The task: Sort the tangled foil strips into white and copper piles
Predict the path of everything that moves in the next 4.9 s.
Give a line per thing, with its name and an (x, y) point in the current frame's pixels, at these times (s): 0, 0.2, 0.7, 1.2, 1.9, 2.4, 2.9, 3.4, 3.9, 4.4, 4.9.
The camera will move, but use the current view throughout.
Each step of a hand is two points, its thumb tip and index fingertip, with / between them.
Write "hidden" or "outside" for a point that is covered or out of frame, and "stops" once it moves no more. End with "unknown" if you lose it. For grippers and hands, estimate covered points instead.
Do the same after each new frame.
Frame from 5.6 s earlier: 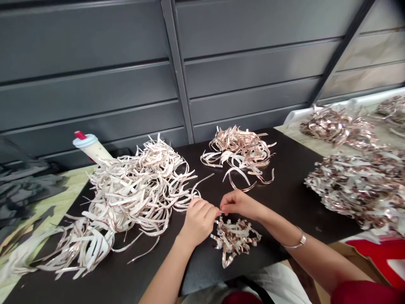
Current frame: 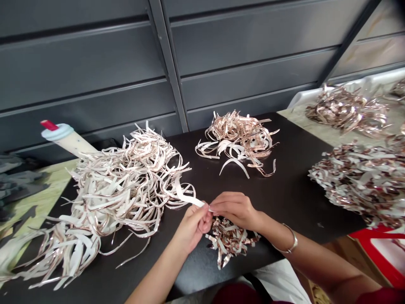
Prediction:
curved white and copper foil strip: (187, 198) (188, 208) (203, 242) (203, 243) (205, 246) (200, 246) (187, 242) (204, 191) (210, 188) (210, 189) (199, 199)
left hand: (208, 204)/(208, 217) (204, 203)/(205, 210) (210, 209)/(214, 219) (209, 211)/(212, 223) (209, 213)/(213, 223) (211, 213)/(210, 228) (214, 210)/(217, 220) (218, 215)/(210, 225) (208, 213)/(205, 224) (212, 216)/(212, 226) (217, 222)/(209, 197)
right hand: (217, 213)/(211, 211) (213, 204)/(211, 205) (212, 205)/(211, 209) (213, 207)/(212, 213) (213, 210)/(214, 215) (216, 209)/(220, 216) (215, 210)/(218, 213) (212, 214)/(216, 217) (221, 204)/(218, 208) (216, 205)/(222, 209) (214, 213)/(208, 211)

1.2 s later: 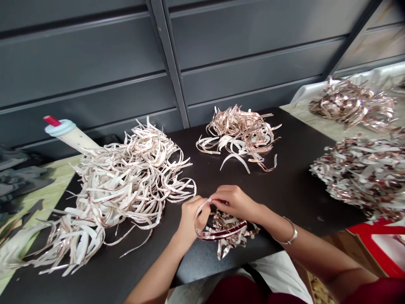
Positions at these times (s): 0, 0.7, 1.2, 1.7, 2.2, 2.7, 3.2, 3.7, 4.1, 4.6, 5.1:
curved white and copper foil strip: (202, 234) (205, 237) (200, 236) (188, 233) (204, 184) (210, 181) (210, 182) (199, 192) (199, 197) (197, 194) (200, 198)
left hand: (209, 204)/(212, 215) (209, 206)/(213, 215) (211, 206)/(210, 220) (214, 203)/(217, 213) (217, 208)/(210, 218) (208, 206)/(205, 216) (212, 209)/(211, 218) (217, 214)/(209, 190) (217, 214)/(209, 192) (211, 207)/(201, 188) (206, 212)/(204, 195)
right hand: (213, 200)/(212, 206) (213, 202)/(214, 208) (216, 202)/(220, 208) (215, 203)/(218, 205) (212, 207)/(216, 209) (220, 196)/(218, 201) (216, 198)/(221, 202) (214, 206)/(208, 203) (213, 204)/(202, 202) (215, 207)/(203, 196) (225, 192)/(219, 186)

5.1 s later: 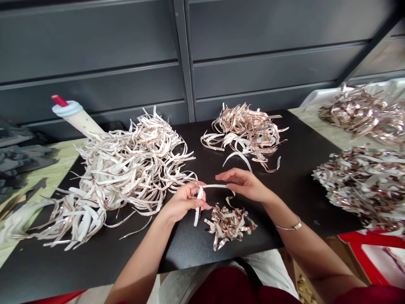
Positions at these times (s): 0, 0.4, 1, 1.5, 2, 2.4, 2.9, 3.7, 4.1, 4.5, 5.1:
curved white and copper foil strip: (202, 190) (206, 194) (209, 187) (215, 186) (213, 183) (215, 185) (217, 187) (210, 186) (212, 188) (202, 187) (209, 201)
left hand: (207, 203)/(205, 188) (209, 220)/(212, 209) (211, 201)/(205, 209) (213, 202)/(206, 212) (213, 199)/(214, 208) (215, 202)/(217, 206) (216, 204)/(222, 209) (209, 200)/(215, 198) (212, 198)/(214, 192) (208, 194)/(210, 192) (205, 202)/(211, 208)
right hand: (227, 187)/(222, 180) (241, 181)/(246, 179) (215, 211)/(216, 193) (214, 197)/(221, 194) (220, 192)/(218, 185) (231, 175)/(221, 174) (227, 180)/(219, 181) (207, 198)/(214, 201) (220, 186)/(220, 186) (216, 193)/(210, 190) (228, 196)/(225, 191)

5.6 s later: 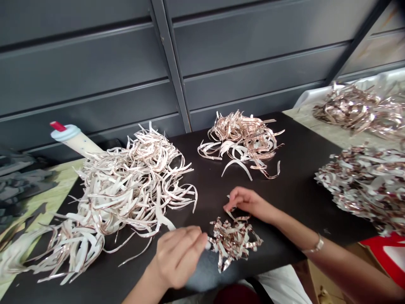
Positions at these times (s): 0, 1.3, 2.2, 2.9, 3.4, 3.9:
small bunch of white strips: (211, 150) (213, 145) (218, 151) (206, 153) (202, 148) (195, 138)
bunch of long curved strips: (233, 149) (233, 149) (248, 164) (264, 162) (267, 160) (267, 159)
left hand: (199, 237)/(208, 237) (225, 150)/(224, 143) (219, 146)/(217, 148) (207, 153)/(198, 144) (212, 148)/(212, 150) (198, 142)/(199, 142)
right hand: (233, 210)/(230, 206) (243, 178)/(236, 181) (244, 176)/(238, 173) (244, 172)/(242, 167) (249, 169)/(248, 167) (250, 169)/(248, 168)

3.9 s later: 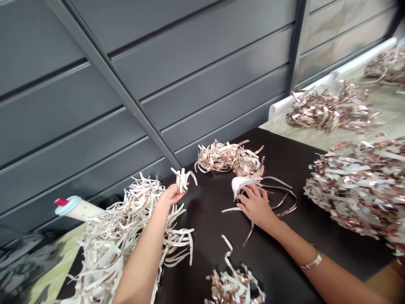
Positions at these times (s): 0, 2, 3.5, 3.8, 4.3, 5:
arched white and copper foil strip: (237, 209) (237, 209) (245, 236) (232, 238) (181, 270) (174, 242)
small bunch of white strips: (184, 179) (178, 193) stops
bunch of long curved strips: (252, 187) (267, 208) stops
tangled pile of copper strips: (230, 159) (257, 169) (262, 169) stops
left hand: (186, 183)/(187, 182) (229, 157)/(230, 158) (227, 237)/(228, 232) (230, 236)/(228, 231) (196, 260)/(205, 250) (197, 261)/(198, 254)

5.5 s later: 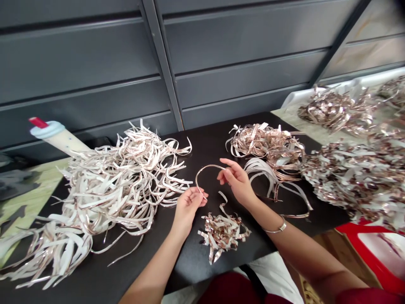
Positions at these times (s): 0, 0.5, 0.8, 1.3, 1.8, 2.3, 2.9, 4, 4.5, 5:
arched white and copper foil strip: (205, 167) (178, 201) (186, 225) (201, 229) (204, 228) (202, 227) (201, 228) (194, 189) (198, 188) (204, 176)
left hand: (205, 193)/(203, 192) (200, 192)/(199, 191) (206, 196)/(206, 197) (207, 198)/(213, 201) (206, 198)/(212, 203) (205, 197)/(210, 202) (203, 197)/(210, 202) (206, 194)/(207, 204) (210, 200)/(211, 208) (205, 202)/(208, 208)
right hand: (223, 171)/(219, 163) (207, 195)/(206, 199) (209, 193)/(208, 198) (208, 195)/(210, 203) (208, 195)/(209, 201) (209, 193)/(209, 199) (214, 188)/(211, 192) (208, 197)/(212, 201) (214, 196)/(214, 200) (214, 192)/(211, 196)

